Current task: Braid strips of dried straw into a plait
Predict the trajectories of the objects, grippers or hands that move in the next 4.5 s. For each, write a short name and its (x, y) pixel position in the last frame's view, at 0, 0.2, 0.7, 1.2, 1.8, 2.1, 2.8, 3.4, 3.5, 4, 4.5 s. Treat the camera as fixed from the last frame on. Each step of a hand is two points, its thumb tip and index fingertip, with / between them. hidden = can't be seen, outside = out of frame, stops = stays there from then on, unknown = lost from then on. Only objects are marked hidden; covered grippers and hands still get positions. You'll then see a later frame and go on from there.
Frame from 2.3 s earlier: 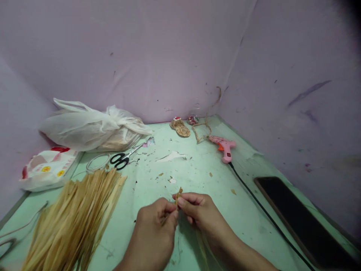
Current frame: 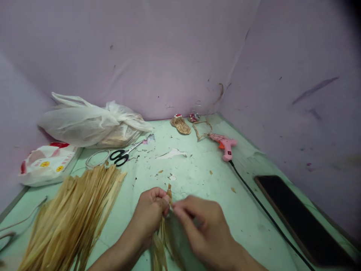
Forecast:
braided bunch of dried straw strips: (169, 209) (178, 213) (179, 207) (173, 206) (178, 206) (177, 201) (174, 206) (174, 202) (173, 202) (183, 209) (183, 208)
left hand: (172, 199)/(168, 204) (178, 205)/(173, 212) (179, 199)/(174, 210) (176, 198)/(173, 192) (178, 228)/(187, 208) (172, 207)/(171, 191) (173, 200)/(167, 215) (176, 192)/(168, 208) (175, 191)/(168, 208) (185, 203)/(176, 221) (183, 201)/(175, 221)
right hand: (177, 210)/(171, 215) (175, 196)/(175, 205) (180, 187)/(177, 199) (175, 199)/(176, 214) (178, 196)/(177, 207) (176, 194)/(175, 203) (175, 202)/(172, 205) (176, 225)/(165, 208) (171, 228)/(162, 218) (179, 189)/(177, 201) (182, 184)/(177, 195)

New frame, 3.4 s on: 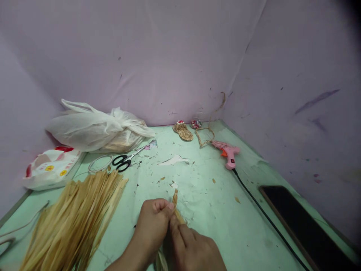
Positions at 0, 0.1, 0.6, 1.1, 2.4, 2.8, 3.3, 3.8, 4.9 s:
braided bunch of dried straw strips: (176, 212) (175, 211) (186, 219) (186, 218) (185, 213) (181, 215) (177, 211) (174, 211) (178, 212)
left hand: (178, 201)/(170, 218) (178, 199)/(170, 217) (187, 213)/(178, 232) (186, 210)/(177, 232) (180, 242)/(183, 240) (186, 210)/(183, 224) (177, 213)/(178, 226) (174, 205)/(172, 213) (178, 208)/(177, 206)
right hand: (178, 236)/(167, 217) (172, 240)/(164, 227) (182, 198)/(180, 210) (185, 192)/(179, 204) (182, 199)/(186, 211) (176, 204)/(180, 215) (179, 209)/(173, 208) (178, 244)/(166, 217) (177, 209)/(181, 225)

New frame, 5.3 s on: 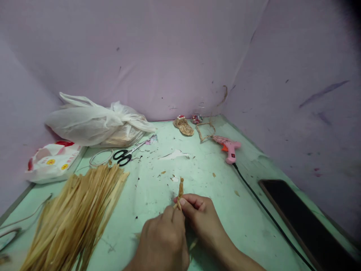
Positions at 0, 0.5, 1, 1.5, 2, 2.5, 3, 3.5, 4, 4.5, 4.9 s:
braided bunch of dried straw strips: (180, 202) (180, 202) (176, 203) (173, 202) (172, 200) (178, 204) (179, 200) (185, 199) (171, 223) (168, 226) (168, 232)
left hand: (177, 219)/(181, 216) (174, 202)/(172, 185) (172, 208)/(170, 221) (171, 199)/(171, 212) (171, 197)/(169, 210) (178, 206)/(174, 219) (175, 213)/(174, 223) unknown
right hand: (177, 199)/(175, 208) (178, 196)/(182, 210) (175, 205)/(174, 190) (179, 214)/(172, 218) (168, 242)/(165, 236) (175, 205)/(181, 212) (178, 199)/(181, 209) (183, 192)/(185, 203) (170, 217)/(173, 225) (168, 221)/(170, 229) (167, 237)/(168, 231)

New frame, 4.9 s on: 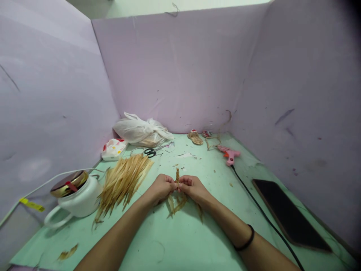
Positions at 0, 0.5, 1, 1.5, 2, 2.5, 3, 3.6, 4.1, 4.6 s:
braided bunch of dried straw strips: (178, 186) (177, 186) (178, 186) (175, 181) (170, 181) (176, 181) (177, 186) (186, 191) (176, 182) (178, 183)
left hand: (179, 187)/(177, 190) (181, 185)/(174, 189) (180, 185)/(174, 191) (175, 181)/(172, 184) (173, 177)/(167, 184) (179, 181)/(175, 189) (177, 185)/(172, 192) (183, 190)/(177, 198) (175, 184)/(176, 191) (177, 185)/(176, 190)
right hand: (177, 186)/(178, 186) (180, 190)/(180, 192) (180, 189)/(181, 192) (179, 194)/(173, 195) (181, 195)/(171, 189) (174, 180)/(174, 185) (178, 176)/(178, 184) (182, 175)/(182, 179) (174, 184)/(175, 188) (179, 183)/(180, 188)

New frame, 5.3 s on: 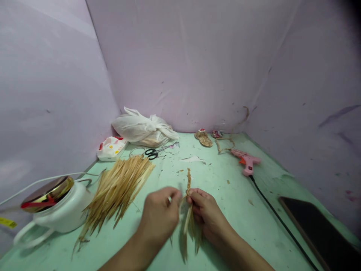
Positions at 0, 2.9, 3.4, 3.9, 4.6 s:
braided bunch of dried straw strips: (189, 200) (184, 198) (178, 198) (178, 194) (183, 198)
left hand: (181, 197)/(183, 203) (178, 211)/(182, 213) (178, 199)/(177, 202) (179, 193)/(175, 202) (182, 200)/(181, 198)
right hand: (187, 193)/(191, 202) (182, 205)/(181, 206) (181, 220)/(172, 213) (191, 192)/(189, 191) (179, 200)/(183, 214)

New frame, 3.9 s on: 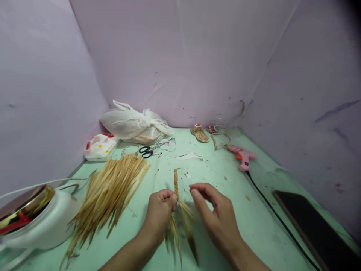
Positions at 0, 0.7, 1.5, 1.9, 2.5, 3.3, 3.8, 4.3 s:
braided bunch of dried straw strips: (177, 196) (182, 200) (187, 193) (178, 199) (179, 199) (178, 198) (189, 212) (201, 216)
left hand: (178, 195)/(174, 206) (181, 202)/(180, 200) (192, 223)/(200, 227) (185, 207)/(184, 210) (179, 205)/(174, 213) (177, 207)/(178, 207) (186, 215)/(186, 222) (200, 221)/(191, 234)
right hand: (192, 195)/(189, 194) (179, 203)/(183, 217) (185, 195)/(186, 200) (176, 207)/(183, 218) (181, 205)/(181, 213) (179, 241)/(173, 237) (191, 184)/(189, 192) (192, 188)/(194, 197)

